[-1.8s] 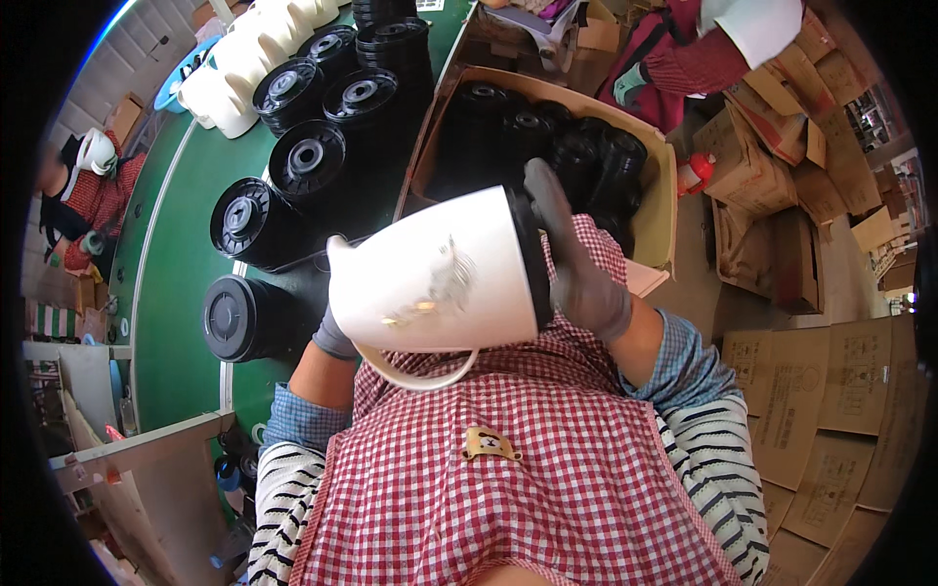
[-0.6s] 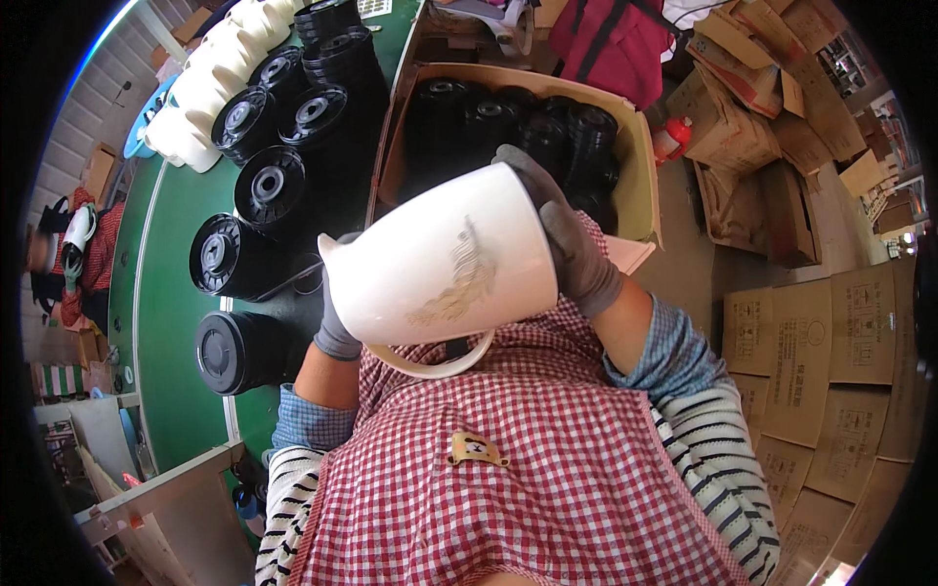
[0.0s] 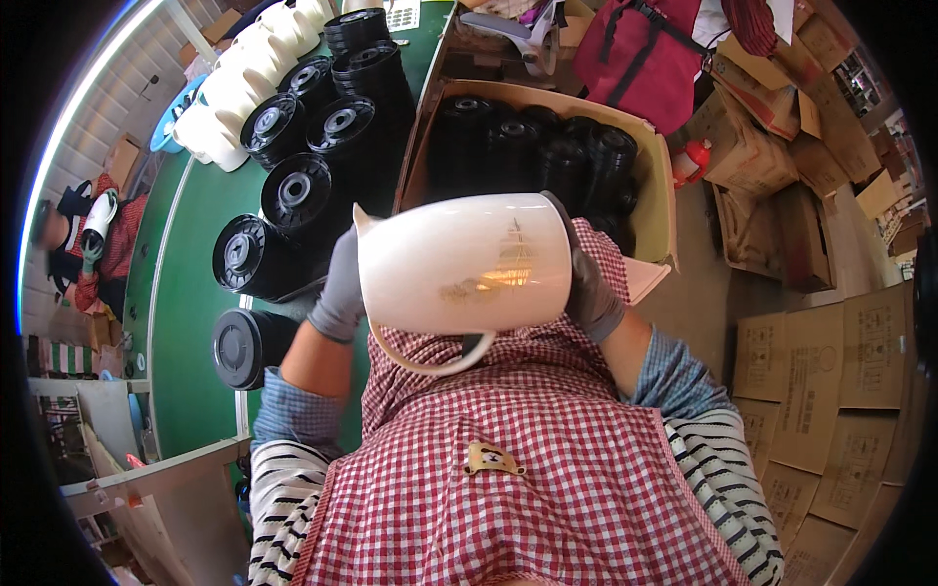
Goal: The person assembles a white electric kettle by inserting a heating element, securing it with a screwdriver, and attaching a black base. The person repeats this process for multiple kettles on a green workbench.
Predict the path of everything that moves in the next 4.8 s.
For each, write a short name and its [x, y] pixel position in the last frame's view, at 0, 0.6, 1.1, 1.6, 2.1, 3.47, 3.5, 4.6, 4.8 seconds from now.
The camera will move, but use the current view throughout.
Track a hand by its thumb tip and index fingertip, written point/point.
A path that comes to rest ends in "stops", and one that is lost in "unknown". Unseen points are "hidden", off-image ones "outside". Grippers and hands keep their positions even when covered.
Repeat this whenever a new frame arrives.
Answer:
white kettle body: [463, 267] [501, 291] [496, 302] [480, 292] [508, 304] [517, 324] [519, 324] [512, 305] [506, 306]
left hand: [407, 252]/[406, 232] [489, 351]/[489, 281] [494, 353]/[492, 302] [473, 359]/[445, 279] [469, 259]/[466, 224] [508, 304]/[508, 270] [509, 304]/[510, 268] [463, 279]/[474, 263] [456, 269]/[462, 253]
right hand: [579, 247]/[550, 194] [524, 260]/[517, 208] [516, 345]/[518, 311] [513, 325]/[498, 222] [537, 268]/[522, 238] [516, 308]/[514, 245] [516, 309]/[515, 242] [540, 267]/[530, 250] [534, 262]/[524, 248]

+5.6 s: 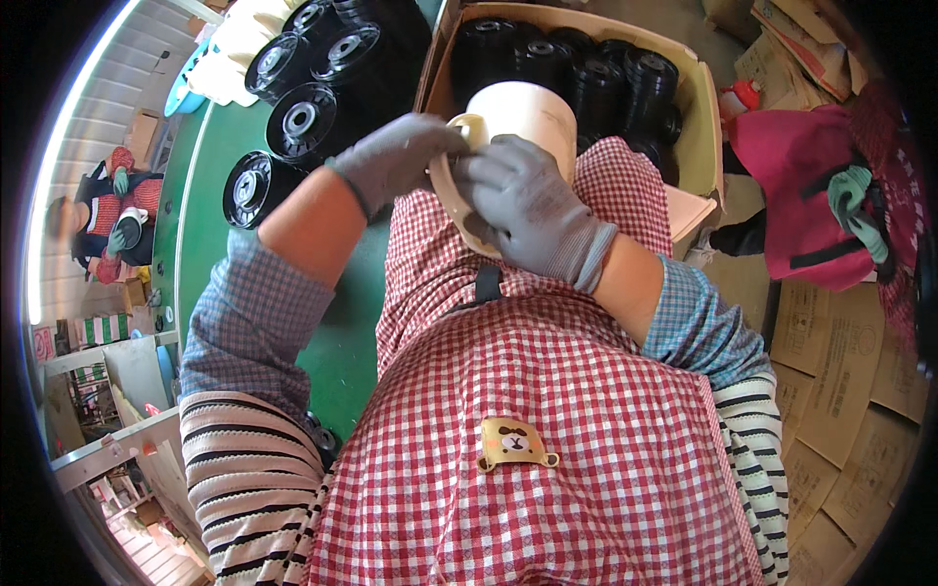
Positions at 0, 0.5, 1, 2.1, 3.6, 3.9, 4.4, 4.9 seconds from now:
white kettle body: [520, 146] [523, 237] [542, 215] stops
black round kettle base: hidden [528, 191] [543, 154] stops
metal socket wrench with bar handle: [347, 207] [347, 207] [359, 184] [554, 158] [540, 137] [553, 154] [561, 156] [575, 133]
left hand: [477, 155]/[484, 149] [446, 267]/[445, 254] [333, 206]/[330, 199] [534, 135]/[522, 143] [491, 142]/[506, 124] [517, 171]/[526, 131] [527, 152]/[536, 132] [455, 154]/[467, 124]
right hand: [477, 209]/[471, 181] [556, 198]/[542, 166] [549, 111]/[536, 60] [593, 182]/[601, 153] [574, 182]/[543, 133] [556, 182]/[552, 140] [581, 172]/[548, 148] [606, 148]/[595, 123]

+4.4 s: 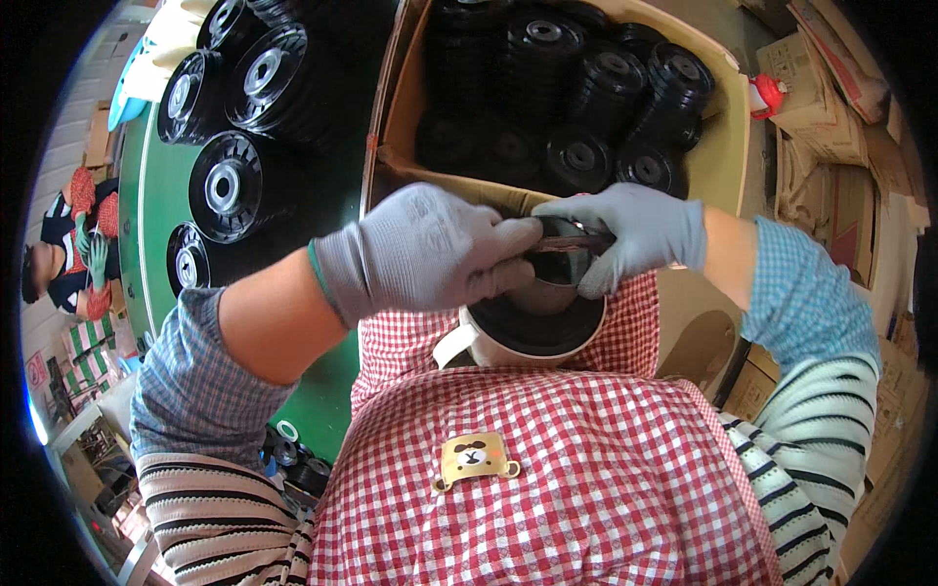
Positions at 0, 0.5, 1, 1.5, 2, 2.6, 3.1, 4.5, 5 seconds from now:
white kettle body: [525, 337] [525, 337] [451, 287] [313, 356] [321, 349] [305, 367] [283, 379] [299, 385] [316, 388]
metal socket wrench with bar handle: [551, 261] [574, 220] [665, 205] [327, 263] [222, 374] stops
left hand: [508, 262]/[522, 220] [413, 260]/[426, 233] [408, 348]/[392, 333] [326, 415]/[305, 383] [340, 415]/[307, 390] [323, 411]/[289, 391] [320, 413]/[253, 380] [292, 382]/[260, 343] [304, 365]/[275, 353]
right hand: [574, 297]/[535, 224] [611, 248]/[602, 195] [663, 229]/[667, 186] [361, 258]/[334, 236] [304, 400]/[239, 343] [339, 398]/[304, 385] [280, 380]/[226, 332] [295, 357]/[269, 327] [296, 353]/[288, 333]

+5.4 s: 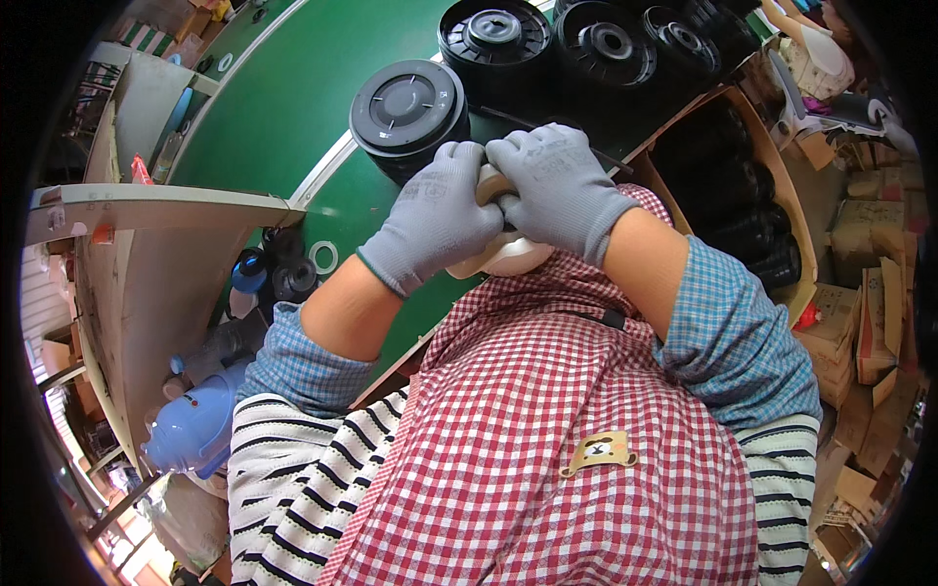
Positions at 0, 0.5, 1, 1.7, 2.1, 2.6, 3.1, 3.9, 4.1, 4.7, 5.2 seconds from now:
white kettle body: [507, 227] [507, 242] [502, 235] [499, 217] [505, 220] [522, 234] outside outside outside stops
left hand: [510, 212]/[486, 168] [512, 213]/[491, 168] [502, 218]/[483, 158] [457, 184]/[452, 143] [477, 280]/[444, 202] [495, 306]/[500, 177] outside outside outside [391, 116]/[391, 83] [332, 170]/[327, 161]
right hand: [504, 197]/[506, 165] [497, 204]/[507, 175] [503, 207]/[508, 161] [536, 169]/[528, 118] [582, 206]/[552, 156] [568, 249]/[552, 195] [715, 259]/[718, 238] [716, 334]/[727, 320] [715, 329]/[724, 315] [719, 313]/[725, 297] [723, 309]/[730, 296]

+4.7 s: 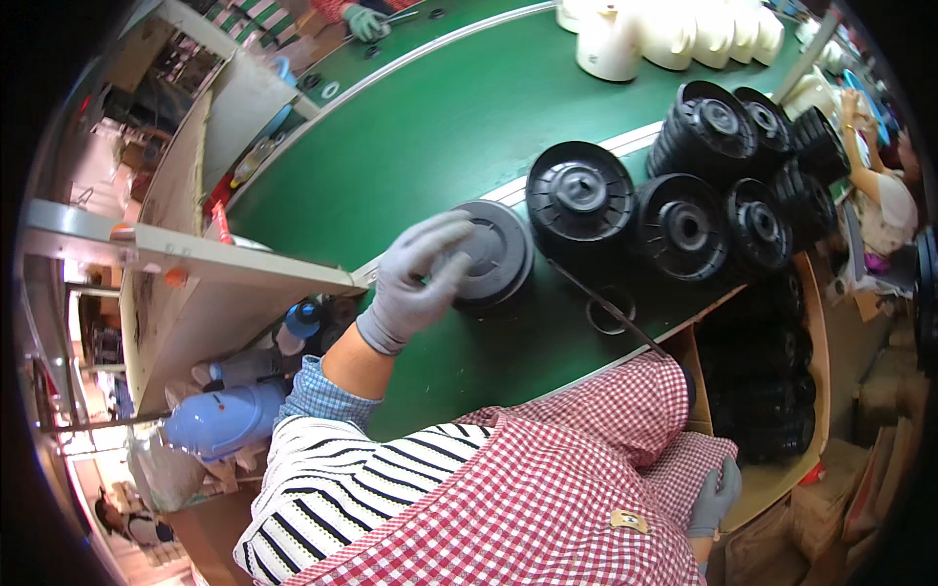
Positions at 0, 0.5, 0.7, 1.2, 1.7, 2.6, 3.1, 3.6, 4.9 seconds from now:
white kettle body: hidden [253, 259] [253, 259] [224, 241] [249, 230] [709, 428] [713, 415] [563, 359] hidden
left hand: [459, 260]/[467, 227] [404, 246]/[401, 235] [397, 235]/[390, 223] [250, 217]/[217, 234] [272, 215]/[265, 219] [636, 477]/[674, 482] [617, 395]/[650, 366] [552, 324]/[605, 336] unknown
right hand: [713, 474]/[725, 460] [719, 471]/[730, 458] [718, 467]/[733, 453] [717, 469]/[731, 450] [711, 472]/[727, 455] [769, 429]/[769, 384] [776, 540]/[788, 461] [639, 454]/[655, 380] [756, 430]/[743, 387]

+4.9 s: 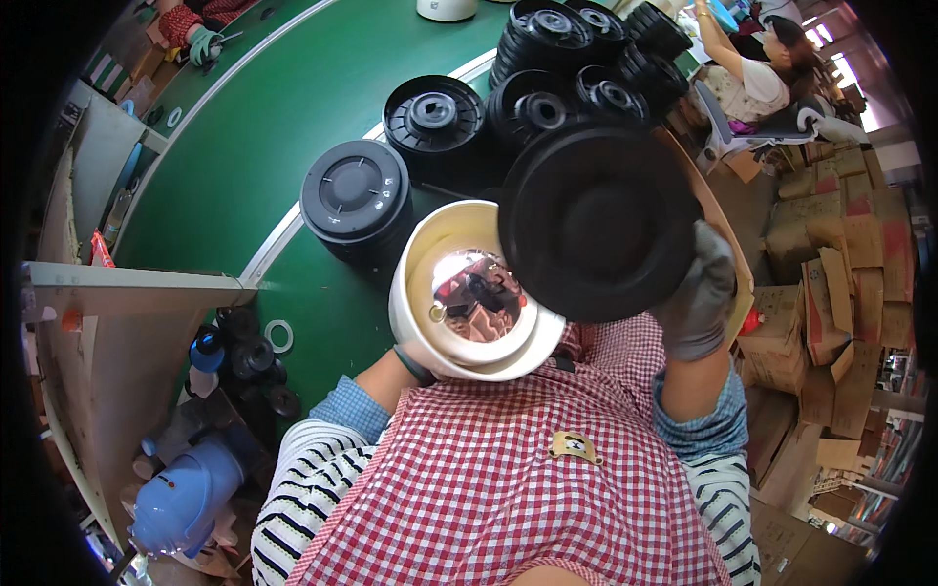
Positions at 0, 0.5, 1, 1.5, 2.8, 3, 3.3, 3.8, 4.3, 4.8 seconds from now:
white kettle body: hidden hidden hidden hidden hidden hidden hidden hidden [546, 334] [545, 315]
black round kettle base: [598, 223] [615, 324] [652, 342] [630, 349] [634, 345] [635, 354] [636, 348] [637, 347] [634, 358] [653, 355]
right hand: [690, 233]/[659, 200] [629, 363]/[662, 250] [623, 420]/[644, 287] [614, 414]/[639, 276] [614, 422]/[620, 313] [615, 433]/[625, 324] [625, 433]/[636, 292] [616, 430]/[638, 314] [617, 442]/[637, 330] [641, 436]/[686, 291]

